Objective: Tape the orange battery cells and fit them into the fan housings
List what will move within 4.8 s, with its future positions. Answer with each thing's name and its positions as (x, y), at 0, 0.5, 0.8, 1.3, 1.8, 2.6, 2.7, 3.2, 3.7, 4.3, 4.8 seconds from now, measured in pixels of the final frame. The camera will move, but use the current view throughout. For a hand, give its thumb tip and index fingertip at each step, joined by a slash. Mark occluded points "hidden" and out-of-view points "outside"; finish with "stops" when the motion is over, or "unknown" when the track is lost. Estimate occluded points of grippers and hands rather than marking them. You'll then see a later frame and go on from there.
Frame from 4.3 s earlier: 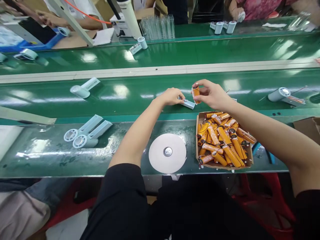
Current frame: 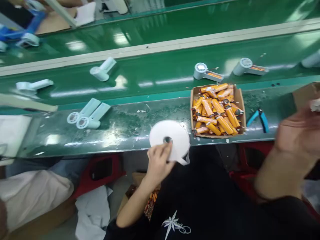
white tape roll: (169, 141) (162, 124) (162, 124) (162, 124) (162, 124) (162, 124) (162, 124) (162, 124) (152, 134) (149, 119) (179, 129)
light blue fan housing: (102, 70) (102, 70) (115, 63) (130, 60) (138, 74) (187, 76) (187, 76) (188, 66) (212, 61) stops
orange battery cell: (315, 105) (276, 120) (267, 104) (244, 64) (272, 121) (193, 75) (193, 75) (203, 69) (221, 58) stops
left hand: (175, 156)/(175, 141) (122, 75)/(111, 69) (112, 67)/(110, 67) (150, 77)/(145, 73) (141, 87)/(142, 84) (185, 75)/(185, 75) (186, 74)/(187, 75) (188, 68)/(189, 68) (154, 149)/(155, 136) (165, 134)/(152, 118) (180, 142)/(180, 130)
right hand: outside (281, 115)/(289, 109) unknown

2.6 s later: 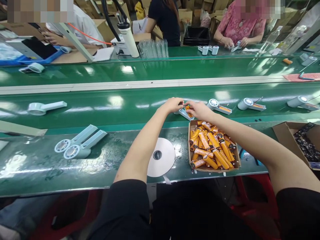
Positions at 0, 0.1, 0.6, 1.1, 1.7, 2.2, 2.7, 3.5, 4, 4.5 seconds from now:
white tape roll: (160, 156) (160, 156) (160, 156) (147, 165) (148, 155) (177, 164) (187, 170) (184, 171) (155, 162) (155, 162)
light blue fan housing: (185, 113) (185, 112) (186, 105) (207, 111) stops
light blue fan housing: (84, 147) (84, 147) (84, 147) (84, 147) (84, 147) (84, 147) (84, 147) (84, 147) (84, 147) (156, 110)
orange battery cell: (189, 110) (190, 110) (198, 109) (213, 108) stops
orange battery cell: hidden hidden hidden hidden hidden (222, 129) hidden (259, 211) hidden hidden
left hand: (182, 107)/(182, 106) (183, 106)/(183, 106) (185, 102)/(185, 102) (146, 183)/(149, 167) (162, 168)/(150, 152) (176, 176)/(177, 163) (186, 180)/(188, 170) (192, 189)/(190, 174) (116, 147)/(108, 141) (152, 116)/(151, 113)
right hand: (187, 110)/(184, 105) (187, 113)/(186, 106) (181, 111)/(185, 107) (245, 162)/(241, 158) (198, 190)/(196, 182) (215, 117)/(212, 111) (228, 175)/(237, 173) (228, 162)/(228, 142) unknown

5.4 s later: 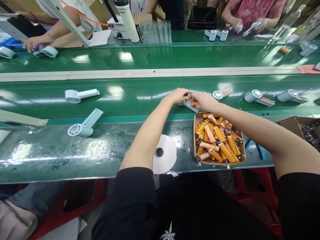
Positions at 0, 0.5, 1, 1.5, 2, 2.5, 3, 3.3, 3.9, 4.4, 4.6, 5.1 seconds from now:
white tape roll: (162, 153) (162, 153) (158, 151) (167, 156) (181, 151) (187, 153) (187, 152) (185, 154) (183, 153) (190, 156) (192, 156) (187, 154)
light blue fan housing: (189, 105) (190, 100) (237, 104) stops
orange battery cell: (194, 102) (196, 99) (247, 100) stops
orange battery cell: hidden hidden hidden hidden hidden hidden hidden (228, 124) (243, 151) (240, 156) (232, 159) (221, 156)
left hand: (186, 98)/(188, 99) (188, 98)/(189, 91) (156, 170)/(160, 160) (171, 166)/(169, 162) (179, 165)/(182, 155) (183, 168)/(187, 157) (184, 168)/(187, 156) (183, 166)/(186, 155) (181, 166)/(184, 157) (189, 170)/(191, 160) (191, 170)/(193, 160) (182, 165)/(192, 157)
right hand: (193, 105)/(190, 98) (197, 105)/(193, 100) (227, 165)/(220, 157) (201, 165)/(200, 158) (223, 117)/(225, 103) (247, 142)/(244, 125) (237, 130)/(231, 122) (240, 121)/(231, 113) (251, 156)/(258, 145) (243, 165)/(253, 167) (233, 168)/(243, 176) (219, 167)/(217, 144)

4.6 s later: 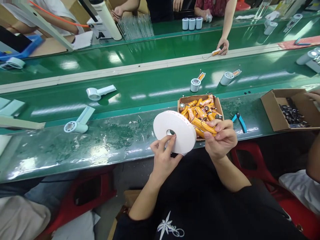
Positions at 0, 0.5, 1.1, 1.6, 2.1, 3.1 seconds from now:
white tape roll: (174, 133) (169, 130) (170, 138) (144, 134) stops
light blue fan housing: (98, 93) (98, 93) (98, 93) (98, 93) (108, 83) (163, 86)
orange battery cell: (204, 127) (197, 128) (204, 116) (239, 119) (249, 126) (210, 78)
left hand: (177, 147)/(176, 136) (169, 143)/(174, 133) (180, 151)/(176, 139) (131, 123)/(130, 117) (119, 87)/(108, 86) (163, 93)/(166, 94)
right hand: (204, 132)/(214, 140) (195, 136)/(195, 119) (210, 116)/(224, 103) (235, 123)/(244, 113) (245, 129)/(255, 121) (207, 87)/(213, 73)

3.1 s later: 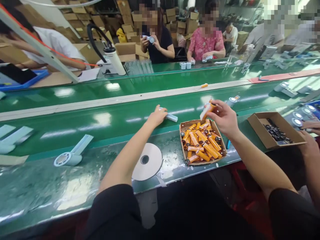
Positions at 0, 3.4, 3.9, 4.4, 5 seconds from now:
white tape roll: (146, 161) (146, 161) (145, 154) (133, 173) (165, 161)
light blue fan housing: (168, 115) hidden (193, 109) stops
orange battery cell: (207, 110) hidden (198, 112) stops
orange battery cell: hidden hidden hidden (193, 149) (213, 135)
left hand: (163, 118)/(165, 119) outside (150, 176)/(148, 158) (152, 185)/(134, 174) (166, 179)/(168, 166)
right hand: (205, 116)/(208, 105) (158, 212)/(173, 192) (176, 195)/(173, 179) (191, 163)/(191, 158) (213, 138)/(215, 135)

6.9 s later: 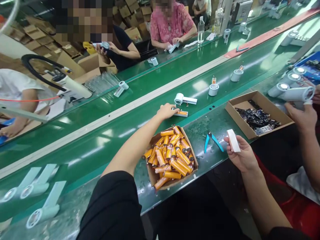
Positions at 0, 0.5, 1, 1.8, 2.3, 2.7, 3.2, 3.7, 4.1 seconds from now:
light blue fan housing: (178, 112) (181, 112) (185, 104) stops
light blue fan housing: (184, 99) (184, 99) (192, 102) (156, 126) (157, 126) (158, 125) (155, 121) (159, 119) (151, 121)
orange battery cell: (182, 113) (185, 112) (190, 105) stops
orange battery cell: (233, 141) (226, 133) (225, 127) (201, 120) (153, 121) (159, 122) (157, 120) (163, 118) (163, 118)
left hand: (178, 109)/(175, 108) (180, 113)/(178, 112) (194, 104)/(194, 98) (150, 129)/(151, 127) (149, 126)/(153, 126) (149, 120)/(153, 122) (150, 117)/(153, 119) (152, 116)/(156, 118) (142, 138)/(145, 130)
right hand: (232, 146)/(235, 138) (226, 132)/(225, 131) (224, 132)/(223, 125) (196, 122)/(206, 110) (151, 125)/(150, 118) (157, 127)/(158, 123) (157, 124)/(156, 121) (165, 118)/(170, 118) (171, 118)/(177, 112)

